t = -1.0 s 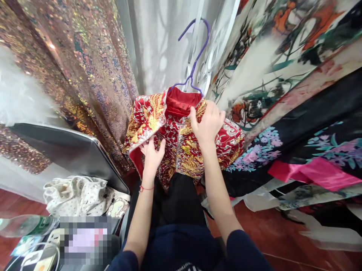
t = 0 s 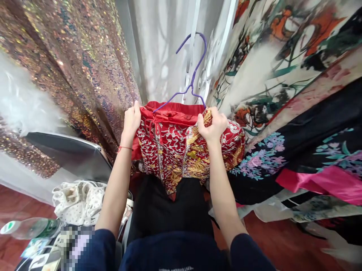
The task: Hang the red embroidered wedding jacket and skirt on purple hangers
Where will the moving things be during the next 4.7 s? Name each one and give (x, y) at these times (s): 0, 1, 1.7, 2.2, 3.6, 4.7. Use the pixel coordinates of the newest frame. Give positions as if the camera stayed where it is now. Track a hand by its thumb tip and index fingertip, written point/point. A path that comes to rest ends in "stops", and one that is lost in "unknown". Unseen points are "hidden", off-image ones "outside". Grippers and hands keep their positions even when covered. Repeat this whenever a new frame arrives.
red and gold embroidered jacket: (209, 147) (212, 180) (233, 228) (228, 266) outside (196, 228)
purple wire hanger: (189, 89) (192, 102) stops
left hand: (137, 101)/(145, 111) (208, 133)/(205, 123) (235, 224)/(227, 200) (214, 218)/(211, 208) (136, 174)/(152, 171) unknown
right hand: (199, 115)/(202, 116) (218, 146)/(215, 154) (243, 188)/(237, 198) (215, 229)/(214, 227) outside (228, 212)/(228, 205)

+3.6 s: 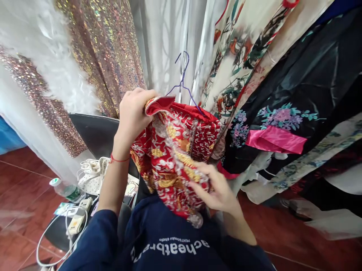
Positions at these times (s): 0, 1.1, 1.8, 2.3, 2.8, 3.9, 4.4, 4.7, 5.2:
red and gold embroidered jacket: (169, 158) (184, 156) (88, 123) (95, 132) (98, 128) stops
red embroidered skirt: (203, 135) (203, 135) (203, 135) (203, 135) (178, 134) (180, 134) (180, 135) (180, 135) (186, 135)
right hand: (192, 181)/(193, 174) (203, 147)/(202, 141) (117, 140)/(109, 140) (141, 140)/(141, 141) (183, 124)/(180, 123) (210, 137)/(203, 133) (201, 140)/(197, 138) (190, 135)/(186, 137) (162, 119)/(166, 122)

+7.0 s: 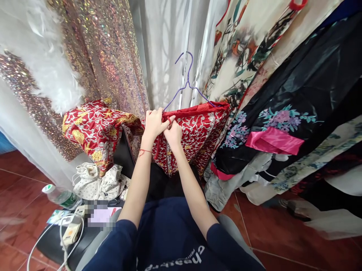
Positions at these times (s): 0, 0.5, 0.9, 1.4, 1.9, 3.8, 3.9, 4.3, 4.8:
red embroidered skirt: (189, 137) (189, 138) (190, 137) (188, 139) (188, 136) (186, 137) (187, 140) (190, 153) (186, 155)
left hand: (171, 116)/(164, 115) (166, 114)/(164, 115) (164, 113)/(165, 115) (166, 113)/(165, 110) (165, 112)/(166, 118) (149, 114)/(148, 116) (151, 117)/(150, 118) (178, 138)/(175, 138) unknown
right hand: (165, 124)/(165, 125) (164, 121)/(162, 125) (165, 123)/(167, 131) (164, 121)/(167, 129) (164, 123)/(166, 131) (222, 111)/(224, 115) (223, 114)/(224, 118) (225, 137)/(227, 140) (209, 146)/(215, 149)

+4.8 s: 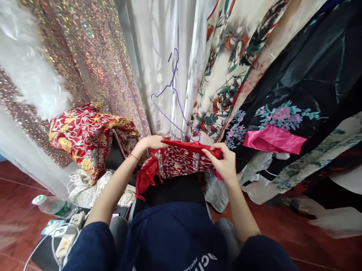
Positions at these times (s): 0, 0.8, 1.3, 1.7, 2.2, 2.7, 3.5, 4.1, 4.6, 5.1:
red embroidered skirt: (180, 160) (169, 159) (177, 166) (176, 173) (180, 173) (184, 162) (193, 168) (175, 158) (168, 153) (160, 156)
right hand: (204, 150)/(210, 152) (185, 159)/(191, 166) (199, 164)/(199, 166) (204, 153)/(199, 152) (207, 156)/(202, 156) (222, 148)/(217, 147) (230, 149)/(229, 152) (190, 128)/(191, 131) (178, 120)/(176, 120) (170, 121)/(169, 123)

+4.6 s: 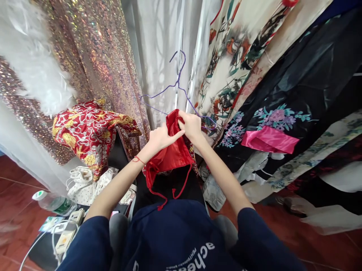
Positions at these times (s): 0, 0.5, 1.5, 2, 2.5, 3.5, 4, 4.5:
red embroidered skirt: (171, 151) (163, 154) (146, 108) (129, 105) (60, 142) (72, 152) (51, 134) (115, 128)
left hand: (180, 132)/(167, 130) (165, 139)/(156, 131) (112, 39)/(123, 36) unknown
right hand: (181, 119)/(179, 120) (174, 120)/(172, 122) unknown

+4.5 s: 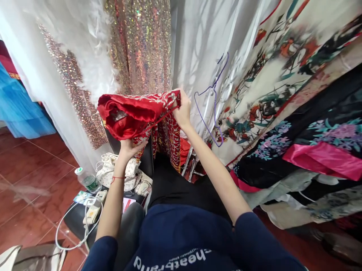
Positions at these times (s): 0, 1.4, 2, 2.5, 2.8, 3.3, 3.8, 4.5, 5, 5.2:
red embroidered skirt: (150, 120) (198, 138) (191, 141) (201, 141) (202, 139) (216, 130) (209, 134) (207, 137) (206, 132) (206, 130)
left hand: (146, 142)/(138, 134) (193, 114)/(190, 113) (183, 113)/(184, 111) (194, 119)/(196, 114) (192, 110)/(194, 115) (193, 115)/(195, 120) (194, 116)/(196, 119) (176, 130)/(176, 133) (170, 96)/(173, 105) (165, 96)/(167, 105)
right hand: (172, 97)/(167, 87) (226, 143)/(221, 139) (209, 158)/(207, 159) (243, 136)/(239, 139) (247, 137)/(241, 138) (263, 96)/(253, 101) (229, 100)/(227, 100) (232, 100)/(231, 104) (233, 102)/(232, 105) (232, 104)/(231, 106)

